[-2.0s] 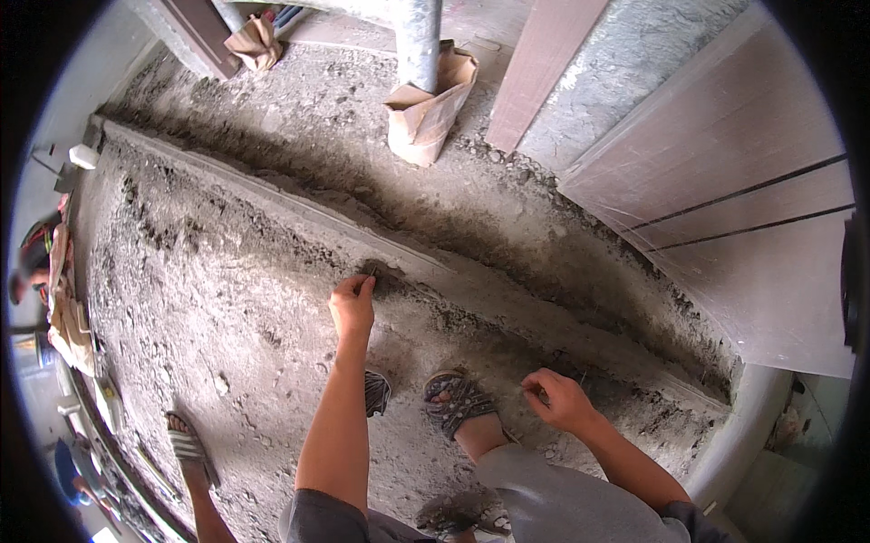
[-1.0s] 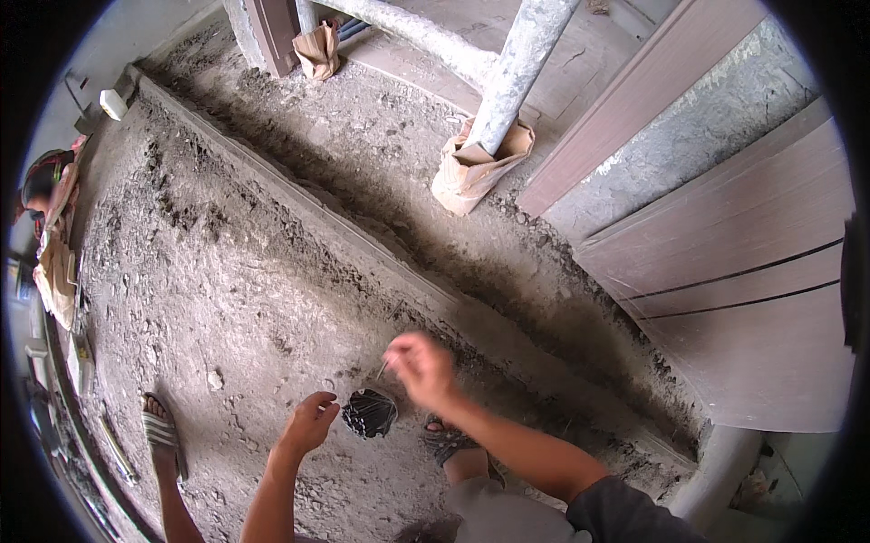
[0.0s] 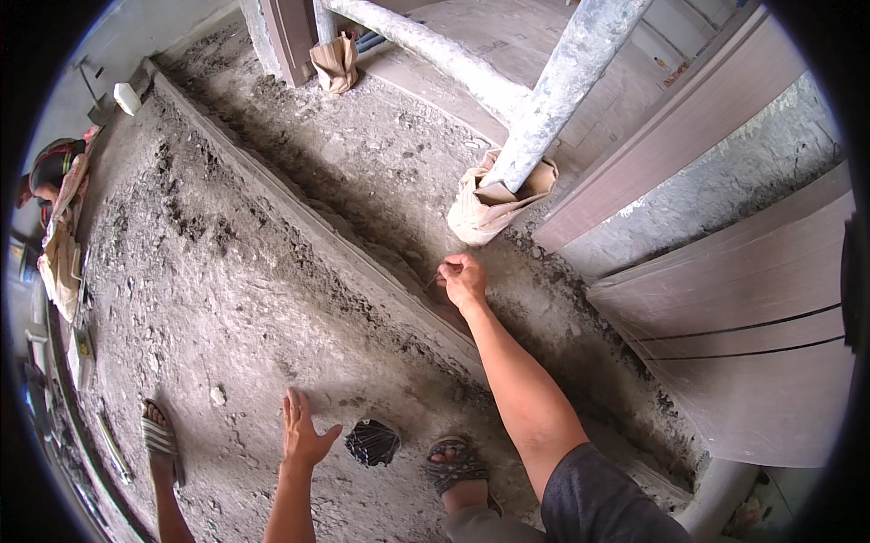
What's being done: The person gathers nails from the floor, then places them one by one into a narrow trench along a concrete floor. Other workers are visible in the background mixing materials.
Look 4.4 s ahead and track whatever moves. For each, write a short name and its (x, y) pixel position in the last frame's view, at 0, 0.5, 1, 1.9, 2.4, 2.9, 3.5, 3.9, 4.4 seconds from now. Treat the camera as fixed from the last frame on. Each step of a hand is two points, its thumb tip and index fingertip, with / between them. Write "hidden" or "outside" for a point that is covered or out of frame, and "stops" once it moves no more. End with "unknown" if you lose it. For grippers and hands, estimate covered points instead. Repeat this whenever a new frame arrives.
small cup of nails: (372, 443) (372, 443) (372, 443) (368, 433) (230, 403) (186, 307) (181, 281) stops
right hand: (441, 265)/(444, 259) (435, 276)/(436, 270) (472, 272)/(475, 261) (429, 412)/(428, 399) (503, 429)/(501, 420) (351, 303)/(354, 300) (272, 237)/(274, 237) (211, 287)/(210, 281) (196, 295)/(197, 292)

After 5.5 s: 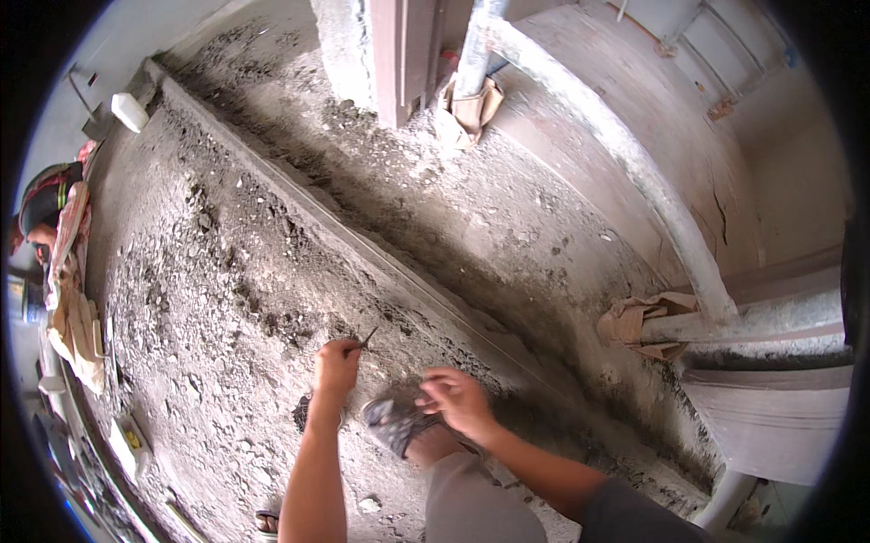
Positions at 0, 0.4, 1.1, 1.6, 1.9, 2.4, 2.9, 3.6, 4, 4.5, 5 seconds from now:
thin metal nail: (368, 337) (378, 326) (380, 327) (380, 327) (383, 324) (385, 325) (387, 322) (388, 322) hidden hidden hidden
thin metal nail: hidden (502, 331) (450, 270) (445, 272) (443, 269) (439, 271) (438, 270) (435, 271) (434, 273) hidden hidden
left hand: (354, 353)/(352, 347) (371, 334)/(370, 330) (369, 336)/(369, 332) (370, 334)/(370, 331) (374, 330)/(374, 324) (374, 330)/(376, 324) (374, 329)/(375, 323) (378, 327)/(379, 321) (353, 330)/(345, 317) (353, 443)/(310, 391) (334, 436)/(307, 391)
right hand: (424, 384)/(421, 372) (522, 314)/(522, 308) (465, 252)/(466, 248) (463, 252)/(463, 249) (459, 252)/(460, 248) (449, 254)/(449, 249) (442, 259)/(442, 257) (440, 265)/(440, 262) (471, 252)/(470, 247) (465, 384)/(456, 381) (464, 418)/(458, 412)

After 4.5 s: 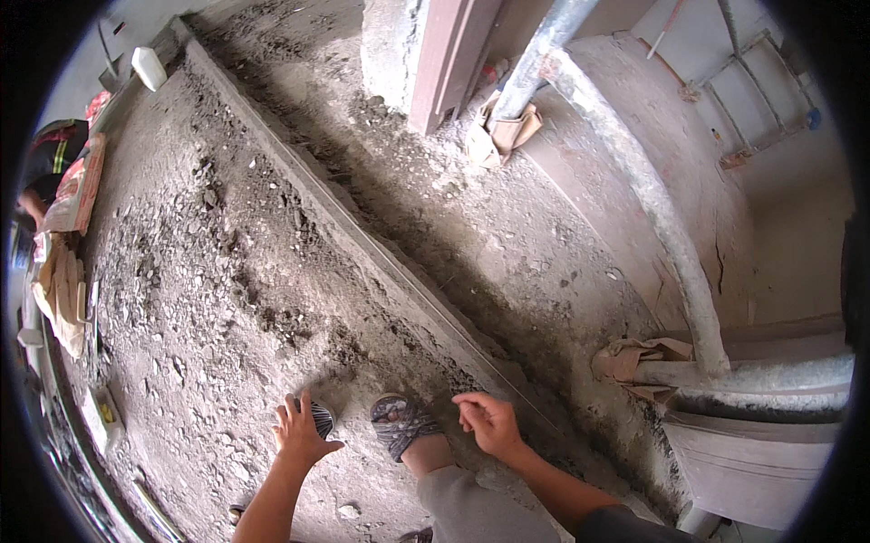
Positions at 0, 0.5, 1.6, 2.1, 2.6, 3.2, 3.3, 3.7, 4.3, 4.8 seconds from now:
small cup of nails: (315, 419) (319, 420) (275, 387) (155, 320) (140, 217) (171, 181) (165, 181) (153, 180) stops
left hand: (341, 448)/(303, 390) (321, 437)/(300, 390) (295, 424)/(272, 369) (206, 382)/(181, 317) (168, 264)/(156, 222) (185, 216)/(179, 183) (182, 213)/(174, 181) (92, 322)/(101, 327) unknown
right hand: (466, 405)/(458, 400) (460, 436)/(453, 430) (456, 433)/(451, 428) (538, 439)/(536, 442) (340, 269)/(343, 271) (193, 179)/(200, 173) (201, 175)/(208, 169) (233, 201)/(250, 210) unknown

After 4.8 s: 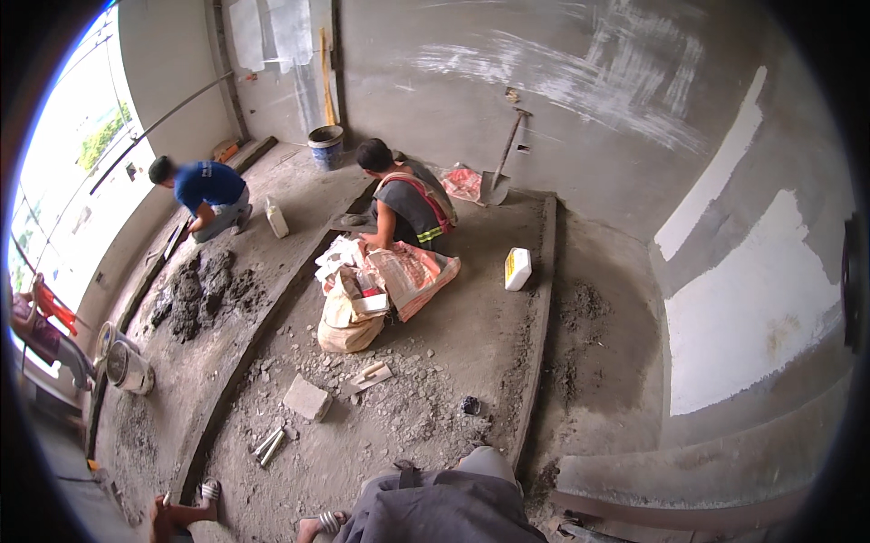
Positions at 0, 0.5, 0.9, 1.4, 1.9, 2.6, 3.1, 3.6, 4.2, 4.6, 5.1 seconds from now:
left hand: (347, 500)/(343, 504) (329, 517)/(325, 521) (334, 522)/(330, 526) (336, 522)/(331, 526) (332, 519)/(327, 522) (332, 520)/(325, 523) (335, 516)/(328, 519) (364, 513)/(361, 523) (349, 509)/(349, 516) (408, 441)/(405, 444) (462, 406)/(465, 402)
right hand: (507, 463)/(505, 461) (506, 465)/(506, 464) (509, 467)/(509, 468) (513, 468)/(513, 468) (516, 467)/(515, 469) (528, 476)/(526, 480) (534, 485)/(532, 489) (536, 508)/(533, 516) outside (522, 447)/(519, 453) (499, 454)/(494, 456)

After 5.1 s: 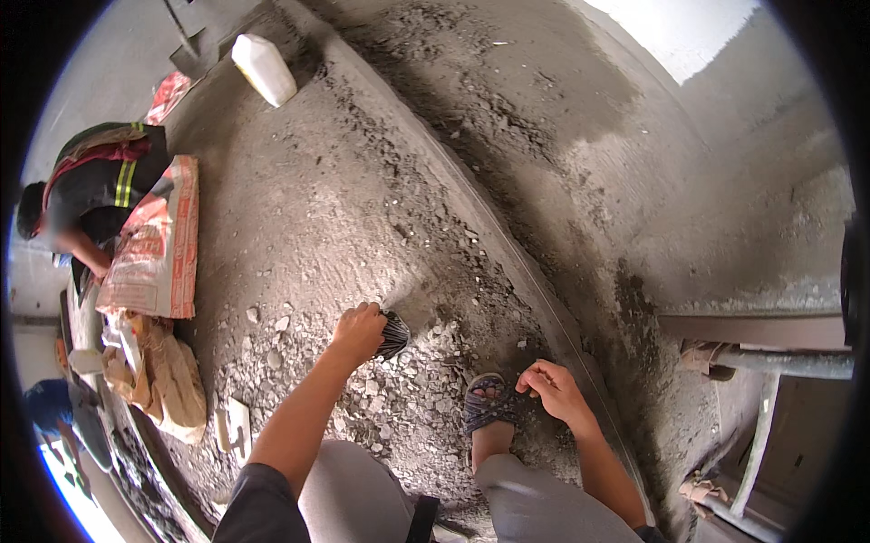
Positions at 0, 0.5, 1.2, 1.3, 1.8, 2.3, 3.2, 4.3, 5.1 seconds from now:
thin metal nail: hidden hidden (536, 405) (534, 397) (547, 389) (551, 388) (547, 380) (550, 387) (550, 387)
thin metal nail: hidden hidden hidden (519, 403) (532, 445) (534, 446) (558, 438) (579, 341) (577, 342)
left hand: (379, 340)/(378, 328) (354, 326)/(358, 321) (509, 402)/(508, 404) (505, 399)/(502, 398) (526, 390)/(522, 386) (525, 391)/(520, 387) (530, 383)/(526, 381) (484, 374)/(483, 368) (453, 375)/(451, 370)
right hand: (527, 373)/(522, 382) (482, 414)/(481, 417) (516, 400)/(509, 394) (527, 405)/(519, 403) (531, 446)/(523, 445) (527, 450)/(521, 449) (558, 445)/(553, 441) (589, 341)/(580, 340) (584, 342)/(581, 334)

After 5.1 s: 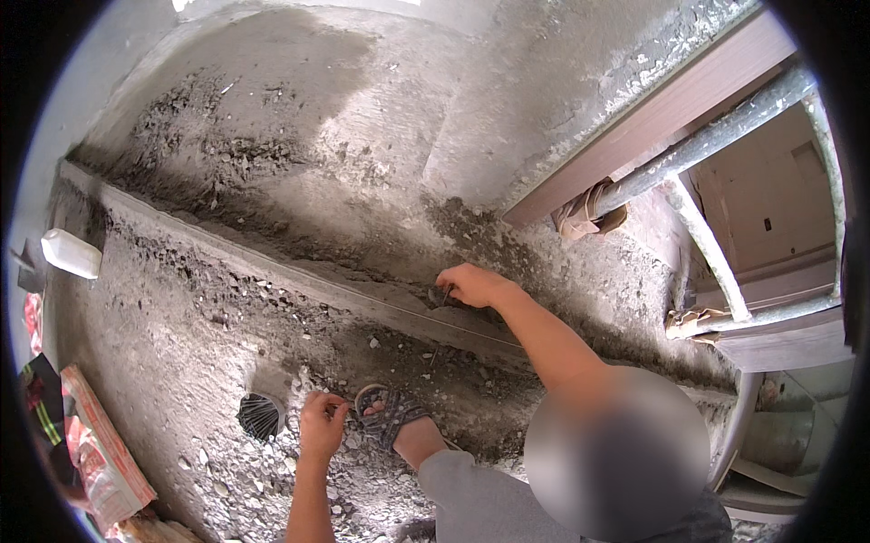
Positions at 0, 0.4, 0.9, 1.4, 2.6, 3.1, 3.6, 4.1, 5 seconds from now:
thin metal nail: (443, 296) (459, 283) (447, 293) (446, 295) hidden hidden hidden hidden hidden
thin metal nail: hidden hidden hidden hidden hidden hidden (287, 418) (269, 367) (251, 287)
thin metal nail: hidden hidden hidden hidden hidden hidden hidden (336, 303) (287, 228)
left hand: (344, 407)/(339, 404) (258, 418)/(256, 412) (259, 431)/(256, 427) (259, 433)/(257, 429) (271, 429)/(248, 411) (263, 420)/(265, 420) (269, 422)/(267, 416) (265, 371)/(269, 370) (243, 304)/(244, 302)
right hand: (449, 292)/(443, 285) (470, 280)/(467, 276) (452, 282)/(452, 279) (451, 284)/(449, 283) (464, 392)/(463, 395) (453, 391)/(452, 394) (386, 414)/(378, 402) (373, 283)/(369, 282) (295, 215)/(292, 218)

